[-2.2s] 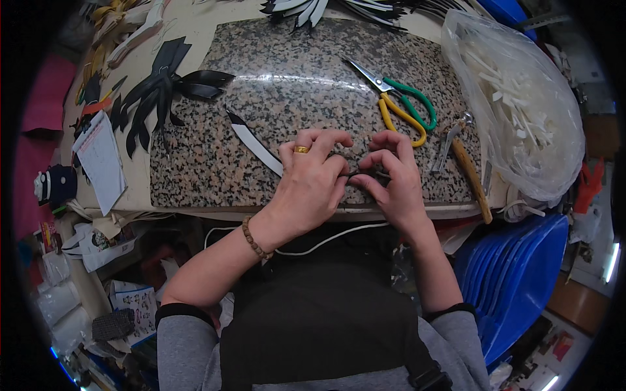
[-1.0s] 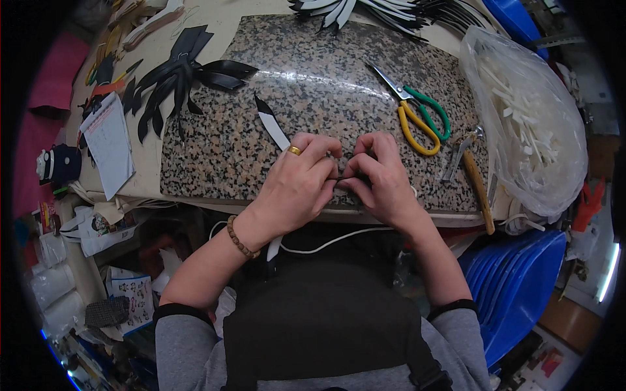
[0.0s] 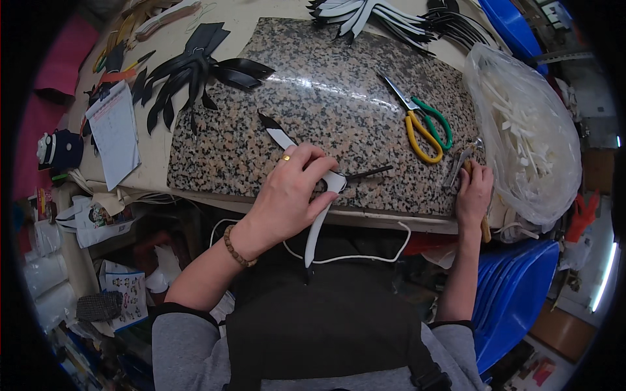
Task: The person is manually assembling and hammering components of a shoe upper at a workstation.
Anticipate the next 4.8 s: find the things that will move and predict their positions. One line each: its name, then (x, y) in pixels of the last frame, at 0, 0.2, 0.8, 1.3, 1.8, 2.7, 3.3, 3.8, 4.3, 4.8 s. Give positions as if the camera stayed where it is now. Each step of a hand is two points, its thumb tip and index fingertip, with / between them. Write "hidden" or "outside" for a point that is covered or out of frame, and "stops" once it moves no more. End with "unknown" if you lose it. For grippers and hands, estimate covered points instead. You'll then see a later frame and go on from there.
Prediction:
hammer with wooden handle: (469, 171) (476, 170) (385, 180) (384, 184) (381, 190) (395, 197) (394, 198) (372, 204) stops
left hand: (332, 192)/(334, 168) (332, 196)/(337, 172) (332, 197)/(340, 176) (332, 198)/(336, 176) (330, 197)/(332, 180) (330, 196)/(331, 180) (327, 182)/(323, 185) (329, 181)/(322, 184) (324, 188)/(320, 190) (323, 183)/(314, 189)
right hand: (466, 172)/(473, 161) (462, 181)/(461, 176) (381, 192)/(374, 174) (372, 191)/(370, 172) (368, 191)/(368, 174) (389, 200)/(385, 180) (391, 205)/(378, 178) (379, 206)/(361, 177) (372, 203)/(359, 176) (373, 198)/(359, 176)

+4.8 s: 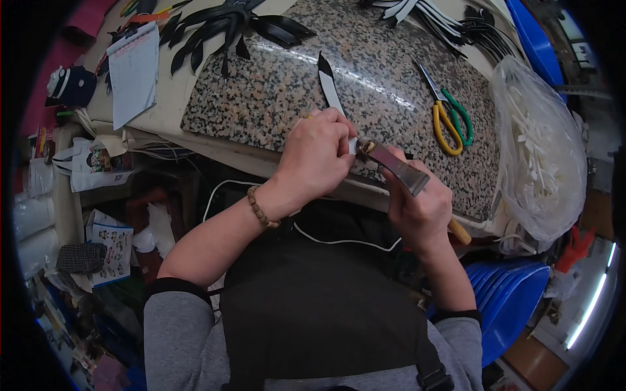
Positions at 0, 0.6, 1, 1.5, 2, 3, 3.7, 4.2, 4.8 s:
white and black Y-shaped strap: (353, 146) (351, 144) (351, 144) (353, 149) (358, 149) (360, 146) (353, 150) (359, 152) (429, 28)
hammer with wooden handle: (399, 174) (402, 173) (401, 182) (446, 166) (415, 181) (398, 178) (483, 182) (479, 165) (481, 166)
left hand: (344, 154)/(335, 157) (342, 152)/(333, 156) (339, 151)/(330, 153) (340, 156)/(338, 150) (354, 153)/(349, 147) (350, 146)/(344, 145) (335, 144)/(347, 128) (343, 156)/(348, 137) (421, 35)/(417, 18)
right hand: (393, 175)/(386, 149) (390, 172)/(391, 149) (386, 174)/(387, 154) (426, 166)/(430, 159) (403, 180)/(406, 158) (402, 180)/(391, 151) (480, 172)/(488, 164) (472, 166)/(483, 161) (460, 171)/(466, 166)

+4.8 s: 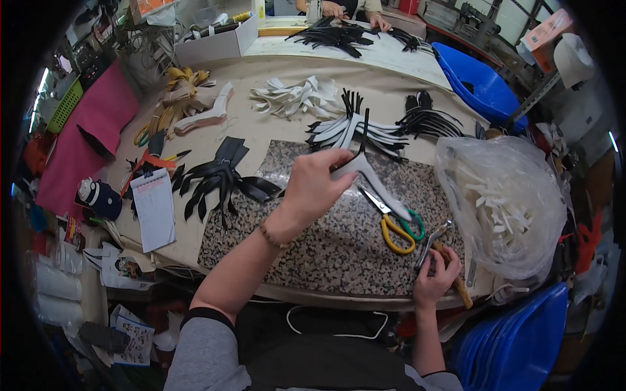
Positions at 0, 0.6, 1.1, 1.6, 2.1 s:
white and black Y-shaped strap: (359, 162) (359, 122) stops
black Y-shaped strap with wide tab: (223, 164) (223, 164) (224, 160) (235, 126) (212, 138)
left hand: (354, 172)/(349, 156) (271, 153)/(276, 146) (215, 161)/(211, 159) (224, 140)/(225, 139) (204, 149)/(207, 146)
right hand: (429, 259)/(433, 253) (437, 259)/(440, 255) (436, 256)/(438, 252) (426, 254)/(428, 249) (266, 223)/(270, 207)

